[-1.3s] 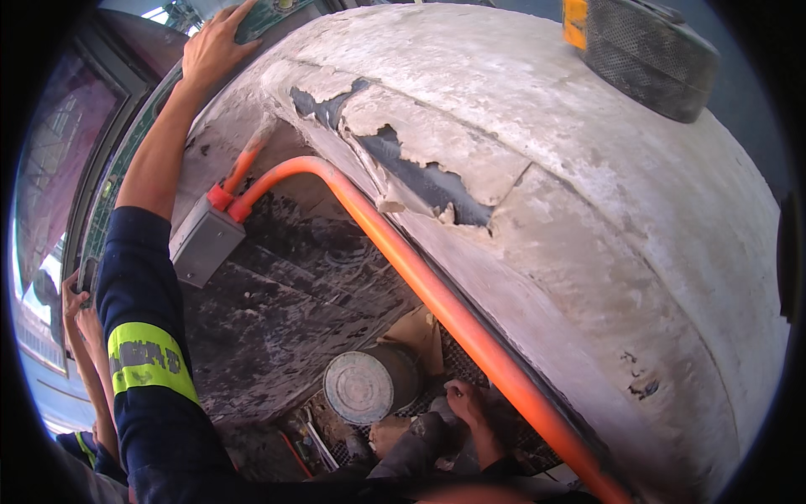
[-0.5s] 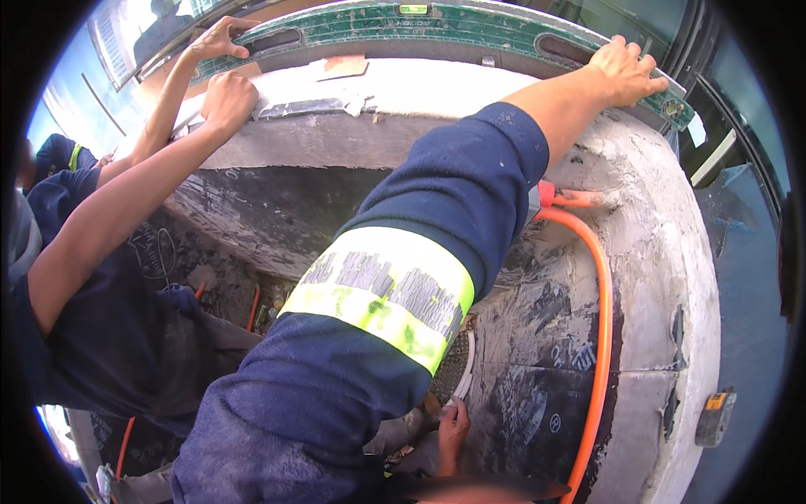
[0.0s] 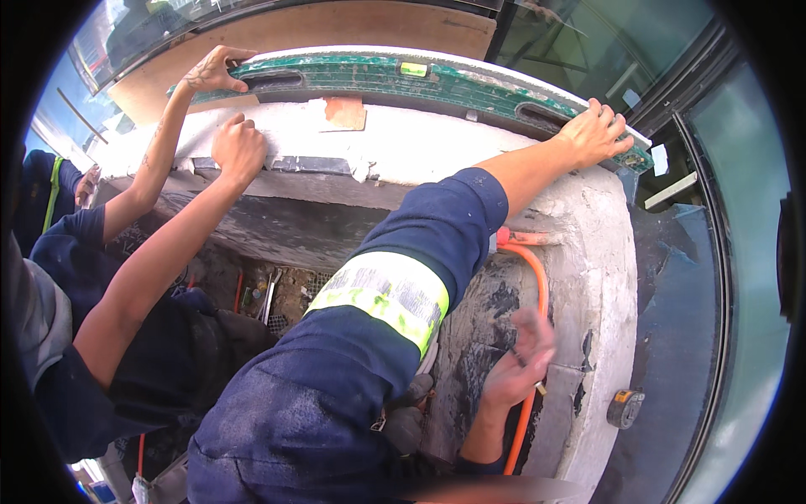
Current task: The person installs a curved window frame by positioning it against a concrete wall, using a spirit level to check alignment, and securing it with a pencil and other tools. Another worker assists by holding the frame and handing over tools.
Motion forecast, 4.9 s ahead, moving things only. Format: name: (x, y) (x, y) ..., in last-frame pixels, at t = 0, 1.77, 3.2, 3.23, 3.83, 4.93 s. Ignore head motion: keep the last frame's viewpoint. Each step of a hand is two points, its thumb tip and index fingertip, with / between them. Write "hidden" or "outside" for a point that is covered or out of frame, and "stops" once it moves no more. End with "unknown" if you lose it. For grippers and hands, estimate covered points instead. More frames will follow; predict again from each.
green spirit level: (413, 81) (415, 113) (466, 82) (466, 82) (443, 76) (507, 41)
black pencil with yellow tip: (538, 384) (635, 205) (376, 318) (377, 321) (342, 138) (244, 265)
left hand: (608, 144)/(629, 139) (593, 199)/(596, 171) (384, 335)/(372, 306) (384, 342)/(371, 313) (331, 172)/(327, 145) (230, 290)/(213, 264)
right hand: (549, 349)/(536, 308) (619, 178)/(619, 167) (642, 157)/(634, 159) (641, 156)/(634, 158) (634, 155)/(627, 152) (652, 143)/(641, 146)

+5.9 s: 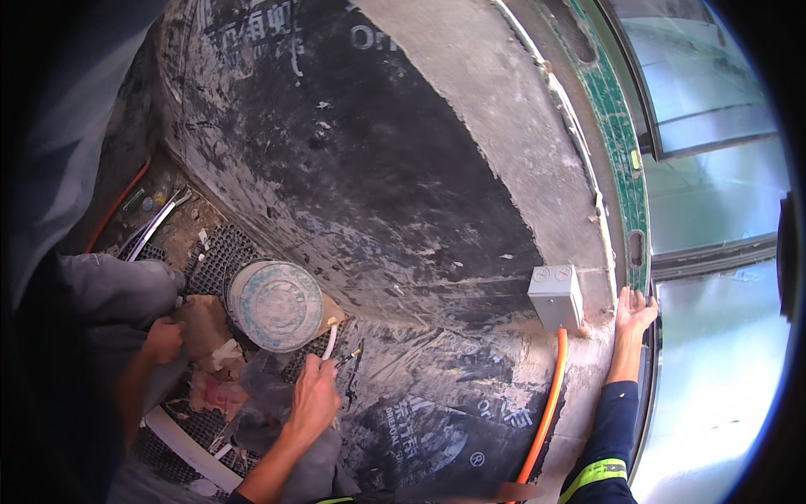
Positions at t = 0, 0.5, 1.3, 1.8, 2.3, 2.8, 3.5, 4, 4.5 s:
green spirit level: (623, 161) (562, 146) (530, 150) (574, 150) (614, 153) (615, 154) (617, 150) (623, 182) (624, 184)
black pencil with yellow tip: (344, 360) (425, 133) outside (662, 289) (642, 280) (629, 279) (627, 278) (630, 338) (619, 312)
left hand: (331, 377)/(333, 365) (445, 153)/(438, 123) outside (651, 287)/(664, 284) (631, 286)/(638, 285) (630, 280)/(637, 284) (617, 273)/(638, 251) (618, 268)/(631, 244) (616, 265)/(628, 242)
right hand: (654, 296)/(636, 289) (638, 295)/(624, 290) (629, 303)/(616, 296) (627, 305)/(618, 292) (629, 298)/(615, 288) (616, 283)/(620, 285) (622, 282)/(619, 283) (637, 338)/(630, 327) (628, 314)/(622, 300)

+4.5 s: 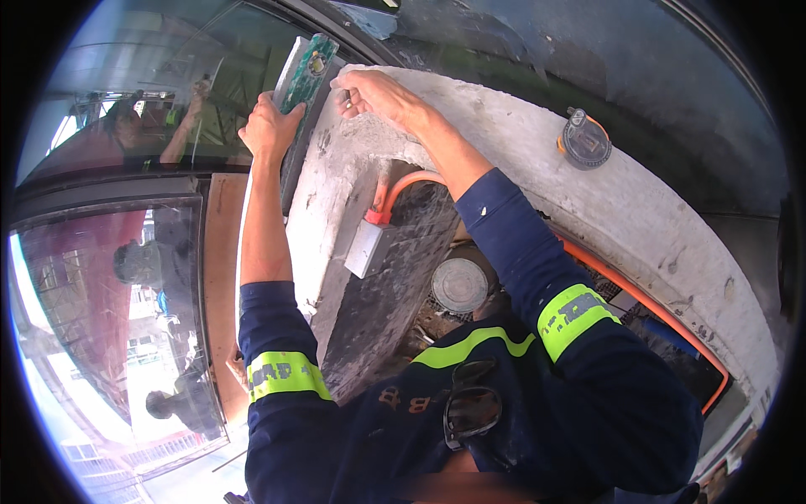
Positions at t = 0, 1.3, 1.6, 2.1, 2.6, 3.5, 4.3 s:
green spirit level: (249, 208) (247, 254) (250, 257) (251, 250) (252, 267) (282, 241) (281, 244)
black pencil with yellow tip: (348, 96) hidden hidden hidden (316, 147) (289, 252) (285, 274)
left hand: (302, 108)/(270, 98) (306, 106)/(276, 96) (306, 106)/(275, 96) (307, 105)/(277, 95) (303, 107)/(278, 97) (311, 92)/(297, 81) (310, 94)/(296, 82)
right hand: (341, 88)/(332, 89) (345, 75)/(343, 65) (330, 122)/(321, 112) (344, 69)/(343, 60) (318, 152)/(314, 143) (306, 258)/(298, 250) (290, 276)/(290, 271)

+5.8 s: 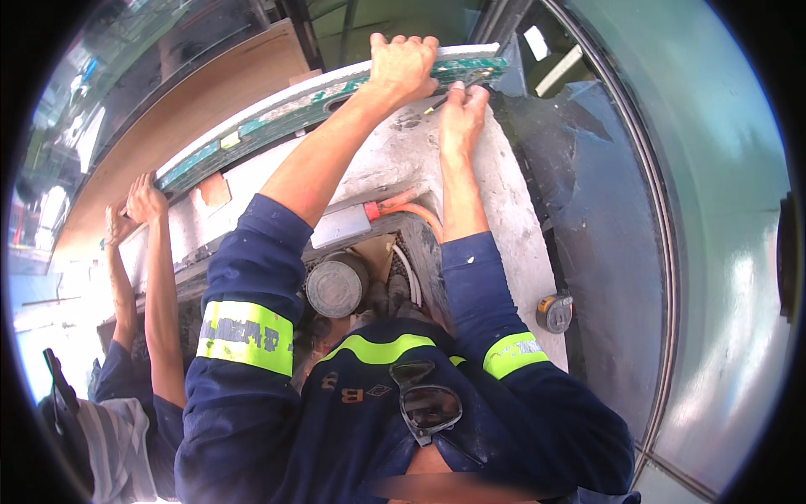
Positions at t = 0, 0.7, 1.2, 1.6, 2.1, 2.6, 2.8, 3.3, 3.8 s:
black pencil with yellow tip: (440, 105) (445, 99) (452, 97) (250, 199) hidden hidden hidden hidden hidden
left hand: (427, 82)/(425, 53) (266, 132)/(256, 79) (259, 137)/(251, 110) (265, 137)/(262, 114) (267, 136)/(271, 118) (265, 134)/(272, 117) (264, 134)/(273, 118) (264, 138)/(271, 120) (266, 135)/(265, 117)
right hand: (458, 86)/(461, 92) (467, 87)/(464, 87) (471, 87)/(468, 85) (261, 210)/(256, 191) (193, 238)/(189, 220) (179, 236)/(180, 219) (178, 233)/(179, 215) (174, 237)/(168, 214) (195, 222)/(192, 203)

